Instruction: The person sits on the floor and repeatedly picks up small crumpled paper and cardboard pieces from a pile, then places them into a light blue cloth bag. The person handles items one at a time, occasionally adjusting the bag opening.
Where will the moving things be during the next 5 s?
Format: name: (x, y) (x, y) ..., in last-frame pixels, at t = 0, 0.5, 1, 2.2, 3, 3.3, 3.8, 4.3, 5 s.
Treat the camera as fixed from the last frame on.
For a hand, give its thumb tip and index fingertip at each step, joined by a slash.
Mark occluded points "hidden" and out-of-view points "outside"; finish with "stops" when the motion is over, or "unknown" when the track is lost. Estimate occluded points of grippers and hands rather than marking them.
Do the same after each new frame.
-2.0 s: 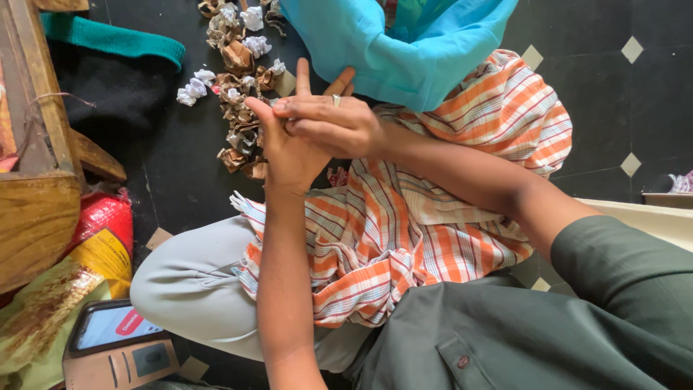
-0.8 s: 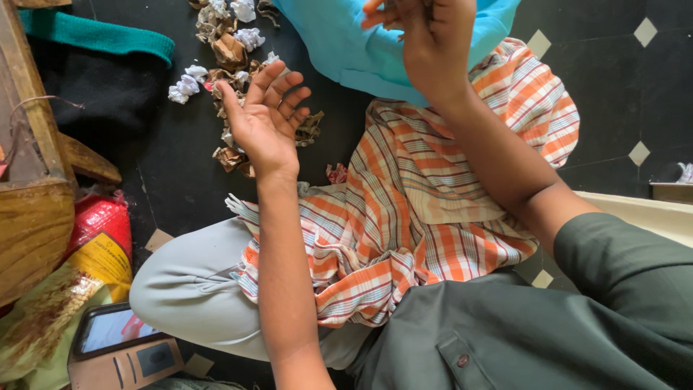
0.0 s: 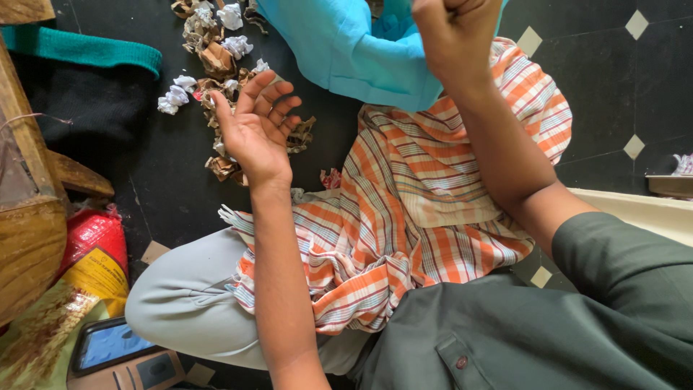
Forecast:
twisted brown paper strips: (300, 134) (300, 134) (300, 134) (270, 112) (268, 99) (260, 128) (259, 106) (272, 117) (263, 100)
left hand: (209, 97)/(270, 75) (210, 97)/(268, 74) (181, 101)/(224, 78) (237, 88)/(245, 78) (194, 102)/(210, 97) (164, 117)/(178, 105) (220, 91)/(251, 83) (255, 89)/(268, 82) (244, 86)/(256, 80)

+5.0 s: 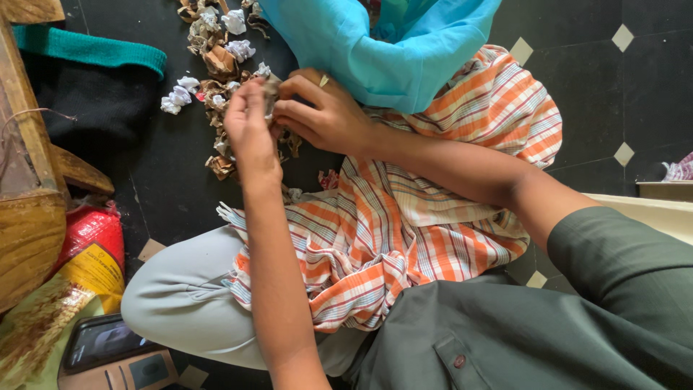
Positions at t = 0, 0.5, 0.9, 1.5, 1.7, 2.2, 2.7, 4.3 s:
twisted brown paper strips: (270, 100) (286, 117) (285, 124) hidden hidden hidden hidden hidden
left hand: (250, 86)/(262, 81) (274, 93)/(292, 95) (263, 93)/(285, 104) (295, 94)/(310, 96) (302, 106)/(313, 93) (266, 106)/(304, 80) (226, 101)/(309, 97) (248, 90)/(316, 75)
right hand: (279, 123)/(280, 109) (288, 112)/(287, 88) (283, 138)/(276, 107) (298, 148)/(276, 118) (299, 149)/(271, 112) (295, 167)/(270, 119) (297, 118)/(277, 80) (316, 94)/(360, 112)

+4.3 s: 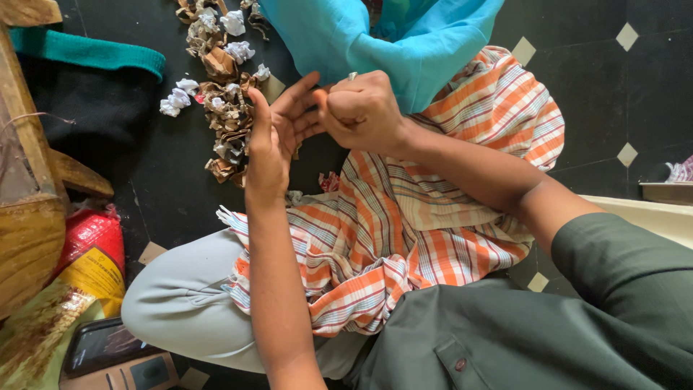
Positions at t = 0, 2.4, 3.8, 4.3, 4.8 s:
crumpled brown paper scraps: hidden (263, 142) (283, 119) (288, 115) (276, 109)
left hand: (247, 94)/(316, 78) (176, 119)/(208, 93) (206, 107)/(215, 93) (253, 101)/(281, 92) (254, 109)/(264, 93)
right hand: (315, 97)/(359, 116) outside (295, 133)/(259, 94) (307, 132)/(265, 95) (306, 124)/(272, 103)

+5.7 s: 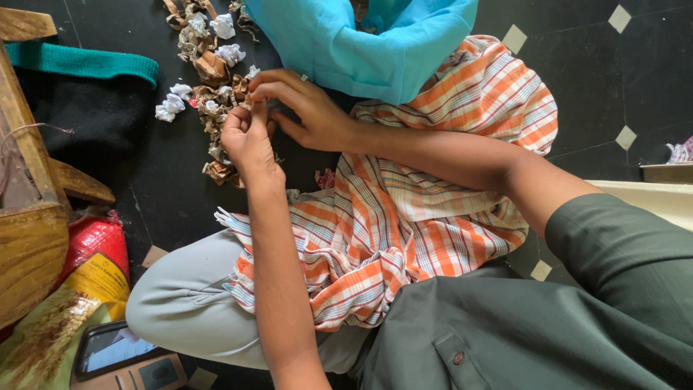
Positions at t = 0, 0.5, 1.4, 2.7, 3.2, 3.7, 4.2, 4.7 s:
crumpled brown paper scraps: (253, 106) (256, 103) (255, 105) (268, 119) (282, 114) (297, 110) (308, 113) (302, 107)
left hand: (257, 95)/(256, 112) (257, 93)/(266, 99) (252, 89)/(267, 105) (228, 93)/(259, 68) (245, 97)/(263, 68) (282, 90)/(292, 108) (295, 94)/(293, 116) (291, 92)/(302, 112)
right hand: (277, 120)/(257, 100) (269, 119)/(259, 83) (269, 118)/(267, 96) (276, 141)/(257, 104) (278, 140)/(270, 123) (305, 113)/(304, 98) (303, 131)/(287, 91) (305, 117)/(287, 88)

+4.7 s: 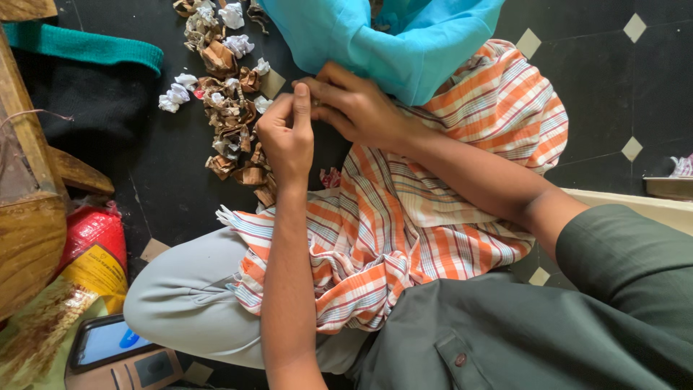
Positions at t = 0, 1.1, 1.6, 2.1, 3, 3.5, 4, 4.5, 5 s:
small crumpled white paper: (261, 104) (261, 104) (261, 104) (261, 104) (269, 118) (272, 125) (274, 133) (259, 130) (260, 130)
left hand: (304, 86)/(313, 107) (307, 93)/(313, 103) (255, 84)/(303, 91) (160, 127)/(188, 106) (170, 130)/(190, 111) stops
right hand: (316, 112)/(300, 82) (317, 105)/(301, 86) outside outside (282, 125)/(255, 106) (279, 135)/(271, 118) (283, 139)/(271, 124) (286, 140)/(258, 132) (286, 138)/(267, 130)

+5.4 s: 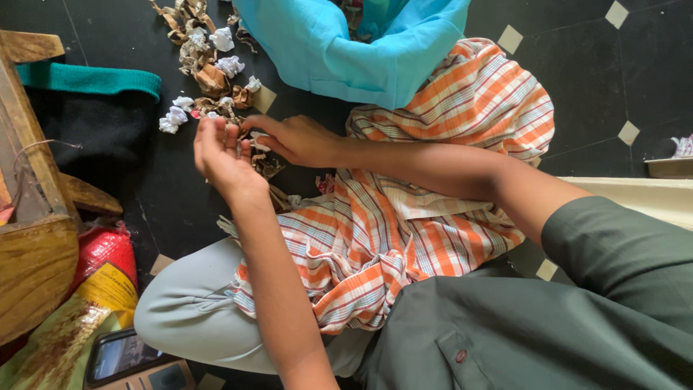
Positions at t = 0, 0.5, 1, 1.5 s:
small crumpled white paper: (258, 140) (260, 116) (260, 122) (260, 127)
left hand: (207, 124)/(210, 120) (247, 110)/(241, 102) (248, 108)/(233, 100) (249, 104)/(237, 100)
right hand: (261, 144)/(249, 125) (264, 127)/(258, 103) (261, 135)/(251, 100) (268, 143)/(265, 122)

